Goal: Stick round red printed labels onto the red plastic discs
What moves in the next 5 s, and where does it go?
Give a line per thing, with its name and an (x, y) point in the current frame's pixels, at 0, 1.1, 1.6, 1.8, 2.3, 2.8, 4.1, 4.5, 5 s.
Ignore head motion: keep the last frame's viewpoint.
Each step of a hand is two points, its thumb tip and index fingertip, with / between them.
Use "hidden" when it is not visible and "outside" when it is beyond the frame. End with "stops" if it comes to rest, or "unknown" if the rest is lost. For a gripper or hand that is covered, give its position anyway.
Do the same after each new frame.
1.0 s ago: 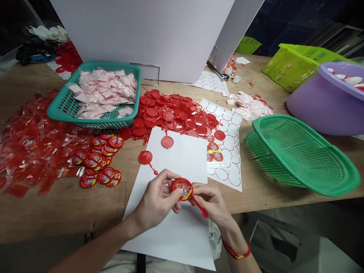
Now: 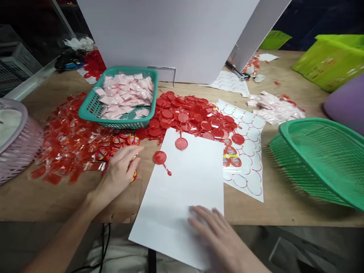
white-backed sheet of round labels: (182, 196) (190, 169) (185, 173) (184, 174) (184, 175) (185, 193) stops
red plastic disc with stem: (160, 158) (160, 158) (160, 158) (160, 158) (160, 158) (160, 158) (190, 171) (192, 169) (192, 169)
round red printed label: hidden (207, 205) (200, 213) (197, 213) (197, 203) (197, 192) (204, 152) (205, 160) (192, 168)
left hand: (139, 156)/(144, 149) (201, 207)/(205, 200) (190, 214)/(196, 211) (189, 213)/(195, 211) (190, 217)/(195, 208) (191, 194)/(191, 204) (184, 170)/(185, 159) (187, 179)/(194, 159) (192, 180)/(195, 156)
right hand: (200, 247)/(189, 223) (214, 208)/(211, 205) (201, 223)/(204, 227) (202, 223)/(203, 227) (213, 212)/(210, 216) (199, 208)/(195, 202) (201, 167)/(204, 156) (204, 166)/(204, 164) (198, 167)/(195, 169)

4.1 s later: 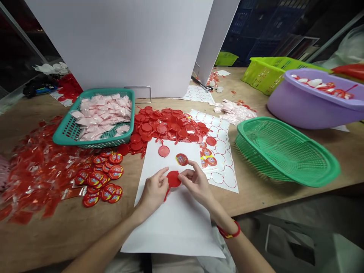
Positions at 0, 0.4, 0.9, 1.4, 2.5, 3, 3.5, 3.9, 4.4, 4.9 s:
white-backed sheet of round labels: (172, 201) (172, 201) (172, 201) (172, 201) (172, 201) (172, 201) (172, 201) (169, 184) (167, 178) (168, 179)
red plastic disc with stem: (173, 179) (175, 177) (176, 177) (175, 176) hidden (172, 183) (115, 160) hidden hidden hidden
round red printed label: (182, 159) (184, 166) (176, 175) (175, 175) hidden hidden hidden hidden hidden hidden
round red printed label: hidden hidden hidden hidden hidden hidden hidden (204, 229) (199, 197) (201, 201)
left hand: (167, 179)/(168, 168) (172, 187)/(175, 166) (177, 187)/(177, 164) (177, 186)/(177, 165) unknown
right hand: (181, 173)/(183, 163) (185, 172)/(184, 170) (180, 174)/(178, 176) (180, 174)/(177, 177) unknown

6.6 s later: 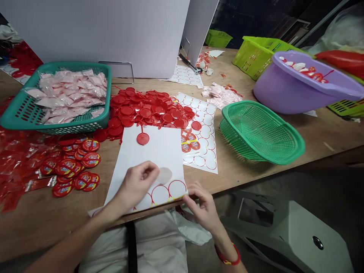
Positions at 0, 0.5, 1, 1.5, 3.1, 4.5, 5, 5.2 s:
white-backed sheet of round labels: (148, 168) (146, 187) stops
red plastic disc with stem: (143, 139) (143, 139) (148, 141) (152, 172) (150, 171) hidden (142, 177) (74, 154)
round red printed label: (164, 175) (174, 178) (184, 155) (160, 163) (151, 171) hidden hidden hidden
left hand: (157, 170)/(156, 176) (172, 185)/(175, 182) (146, 139)/(145, 146) (157, 178)/(154, 157) (154, 177)/(152, 162) unknown
right hand: (185, 197)/(182, 203) (178, 172)/(177, 184) (186, 156)/(184, 159) (165, 160)/(159, 162) (155, 169)/(147, 165) unknown

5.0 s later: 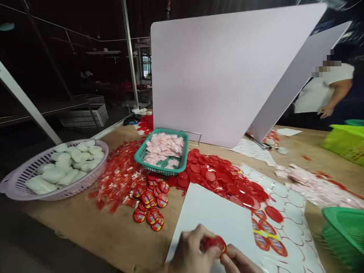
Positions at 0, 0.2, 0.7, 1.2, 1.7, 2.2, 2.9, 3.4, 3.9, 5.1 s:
white-backed sheet of round labels: (212, 231) (212, 231) (236, 260) (245, 255) (241, 252) (249, 254) (232, 259) stops
red plastic disc with stem: (215, 245) (163, 187) hidden hidden hidden hidden hidden hidden hidden hidden
round red printed label: hidden hidden (217, 244) (227, 254) (228, 257) (230, 260) (257, 251) (238, 249) (275, 241) (229, 241)
left hand: (211, 243)/(213, 237) (164, 189)/(166, 184) (212, 235)/(209, 222) (227, 240)/(219, 240) (230, 239)/(213, 247) (233, 240)/(225, 244) (214, 260)/outside (237, 241)/(236, 245) (238, 199)/(244, 203) (224, 235)/(223, 243)

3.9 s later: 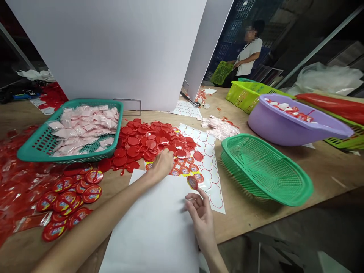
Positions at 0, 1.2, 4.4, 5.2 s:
white-backed sheet of round labels: (155, 226) (155, 226) (155, 226) (141, 262)
red plastic disc with stem: hidden (162, 201) (155, 214) hidden
round red printed label: (193, 182) (163, 200) hidden hidden
left hand: (171, 160)/(175, 161) (157, 200)/(157, 207) (154, 221)/(154, 212) (112, 220)/(127, 216)
right hand: (190, 199)/(196, 187) (168, 198)/(169, 191) (159, 217)/(157, 215) outside

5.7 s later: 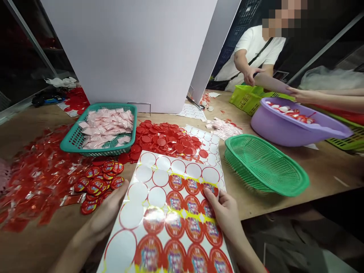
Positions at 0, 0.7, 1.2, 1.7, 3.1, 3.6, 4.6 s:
white-backed sheet of round labels: (171, 220) (188, 187) (175, 176) (191, 184) (190, 190) (185, 195) (184, 191)
round red printed label: hidden hidden (153, 185) (171, 195) (167, 203) (175, 194) (175, 190)
right hand: (204, 187)/(201, 191) (210, 168)/(210, 162) (179, 212)/(177, 202) (175, 206)/(172, 201) (170, 205)/(168, 210) (182, 190)/(181, 197) (178, 196)/(179, 176)

